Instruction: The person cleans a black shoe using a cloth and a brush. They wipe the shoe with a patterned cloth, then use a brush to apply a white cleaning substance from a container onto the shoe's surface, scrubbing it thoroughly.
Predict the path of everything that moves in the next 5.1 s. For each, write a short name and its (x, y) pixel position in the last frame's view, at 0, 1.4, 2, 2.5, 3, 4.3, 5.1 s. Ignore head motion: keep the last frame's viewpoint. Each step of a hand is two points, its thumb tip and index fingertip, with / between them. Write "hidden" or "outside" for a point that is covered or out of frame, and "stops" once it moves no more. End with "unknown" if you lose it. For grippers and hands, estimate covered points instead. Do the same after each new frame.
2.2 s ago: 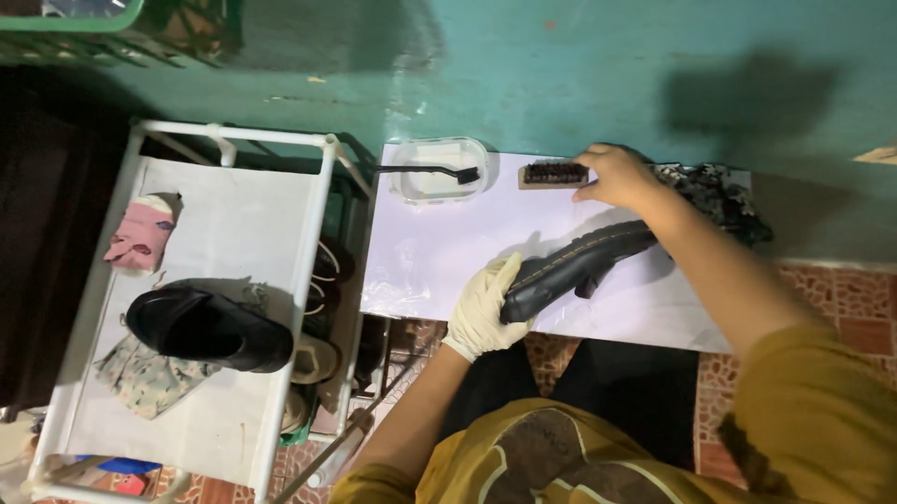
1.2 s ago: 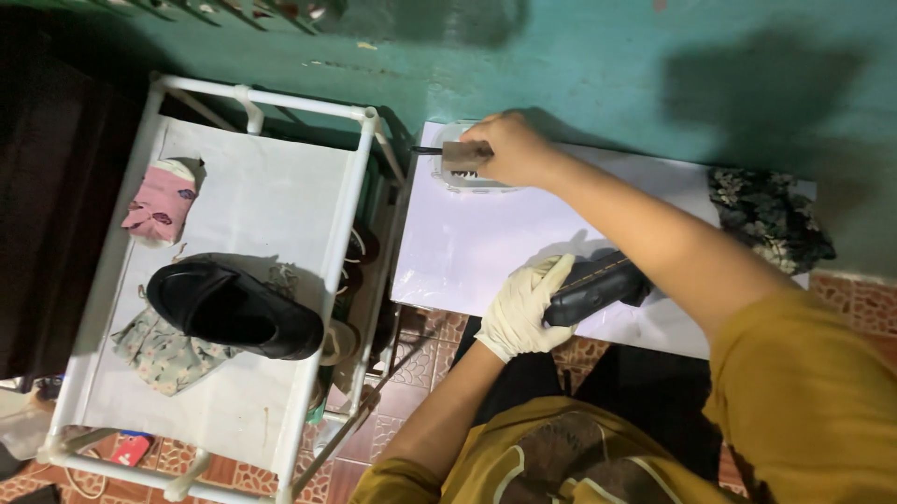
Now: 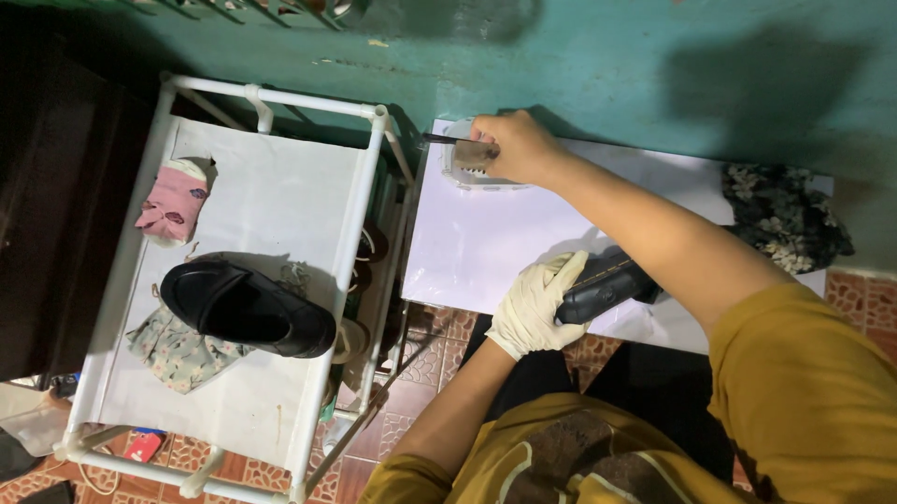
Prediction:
wooden shoe brush: (476, 157) (477, 153) (472, 158) (463, 157) (458, 160) stops
black leather shoe: (619, 277) (620, 278) (617, 278) (616, 280) (608, 285) (635, 272) (651, 266)
right hand: (491, 165)/(474, 141) (488, 164)/(476, 138) (483, 165)/(472, 142) (473, 165)/(453, 145) (468, 169)/(456, 160) stops

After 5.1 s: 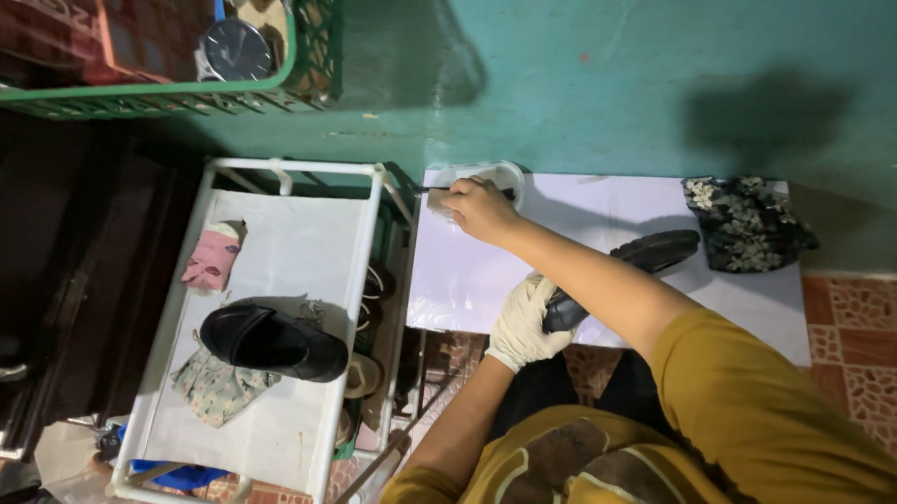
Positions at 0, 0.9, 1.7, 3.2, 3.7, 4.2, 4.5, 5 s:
wooden shoe brush: (446, 200) (624, 262) (638, 257) (695, 228) (706, 221) (717, 222) (728, 220) (691, 236)
black leather shoe: (619, 266) (642, 258) stops
left hand: (574, 328)/(568, 277) (608, 334)/(566, 254) (611, 326)/(590, 267) (612, 330)/(581, 262) (613, 326)/(585, 259) (607, 320)/(588, 264) (608, 319)/(588, 256) (614, 325)/(591, 259)
right hand: (453, 208)/(442, 202) (620, 278)/(607, 274) (595, 282)/(627, 258) (645, 254)/(681, 234) (629, 267)/(653, 256) (683, 240)/(716, 223) (696, 234)/(729, 222) (663, 251)/(702, 232)

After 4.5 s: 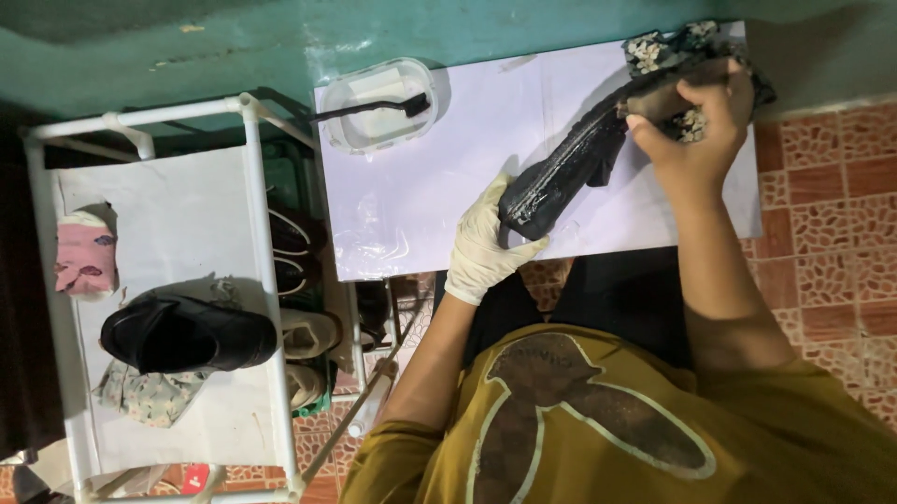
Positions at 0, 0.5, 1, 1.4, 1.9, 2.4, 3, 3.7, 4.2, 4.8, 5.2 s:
wooden shoe brush: (676, 92) (633, 122) (677, 93) (697, 78) (659, 98) (675, 85) (688, 66) (639, 103) (670, 79) (676, 75) (691, 66)
left hand: (548, 239)/(517, 169) (556, 244)/(522, 171) (561, 243)/(524, 170) (568, 237)/(532, 165) (562, 241)/(530, 173) (552, 234)/(521, 156) (551, 234)/(524, 158) (561, 236)/(534, 171) stops
right hand: (640, 116)/(677, 95) (603, 146)/(646, 114) (634, 123)/(705, 56) (650, 108)/(728, 37) (617, 146)/(684, 65) (635, 108)/(703, 36) (662, 82)/(723, 14) (607, 132)/(670, 48) (625, 106)/(707, 25) (626, 108)/(704, 23) (639, 101)/(723, 21)

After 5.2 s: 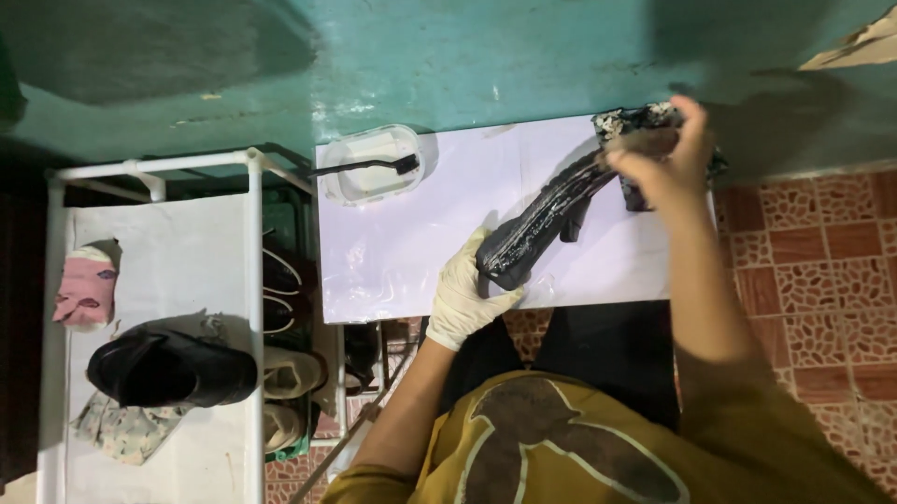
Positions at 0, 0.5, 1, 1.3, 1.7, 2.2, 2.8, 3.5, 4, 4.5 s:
wooden shoe brush: (643, 144) (651, 145) (649, 143) (608, 167) (656, 146) (622, 173) (651, 141) (539, 222) (579, 186) (636, 137)
right hand: (601, 171)/(668, 109) (632, 146)/(685, 105) (630, 142)/(684, 103) (579, 194)/(632, 123) (618, 160)/(685, 104) (588, 197)/(639, 125) (607, 155)/(673, 98) (513, 250)/(535, 189) (556, 208)/(597, 142) (606, 158)/(669, 92)

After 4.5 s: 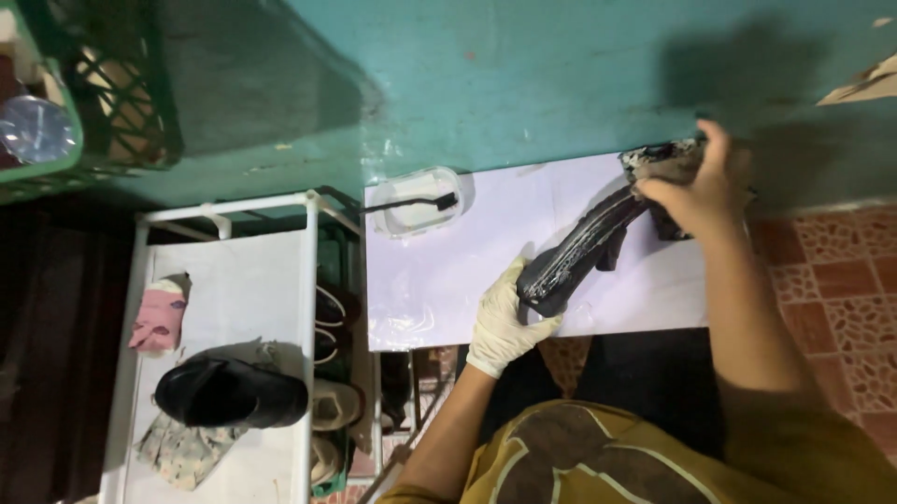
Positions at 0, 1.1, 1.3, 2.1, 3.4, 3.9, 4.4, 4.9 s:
wooden shoe brush: (667, 168) (675, 177) (680, 176) (651, 196) (582, 253) (682, 179) (655, 186) (675, 173)
left hand: (559, 317)/(535, 255) (567, 319)/(544, 266) (563, 317)/(539, 263) (572, 317)/(538, 250) (563, 328)/(505, 255) (560, 317)/(507, 254) stops
right hand: (639, 188)/(695, 127) (654, 175)/(705, 140) (660, 176)/(709, 140) (619, 232)/(673, 162) (565, 283)/(593, 216) (661, 190)/(712, 144) (626, 203)/(687, 146) (639, 191)/(704, 136)

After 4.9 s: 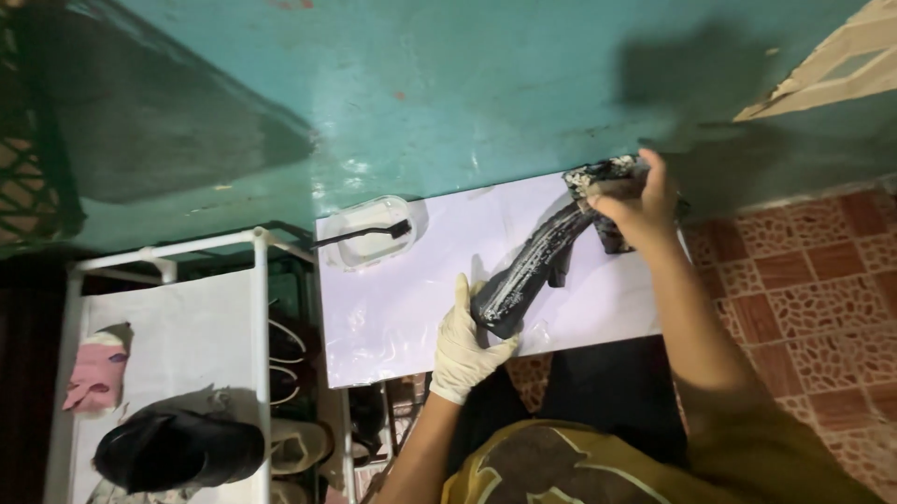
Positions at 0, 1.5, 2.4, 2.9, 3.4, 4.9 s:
wooden shoe brush: (614, 192) (602, 192) (534, 254) (484, 299) (514, 254) (561, 274)
black leather shoe: (535, 265) (534, 270) (526, 273) (525, 259) (516, 271) (538, 258)
left hand: (521, 338)/(463, 275) (509, 331)/(454, 276) (517, 339)/(447, 273) (501, 317)/(435, 288) (518, 334)/(427, 280) (516, 336)/(441, 276)
right hand: (582, 211)/(637, 157) (576, 206)/(625, 152) (502, 282)/(525, 225) (469, 325)/(478, 267) (482, 283)/(505, 226) (528, 306)/(574, 262)

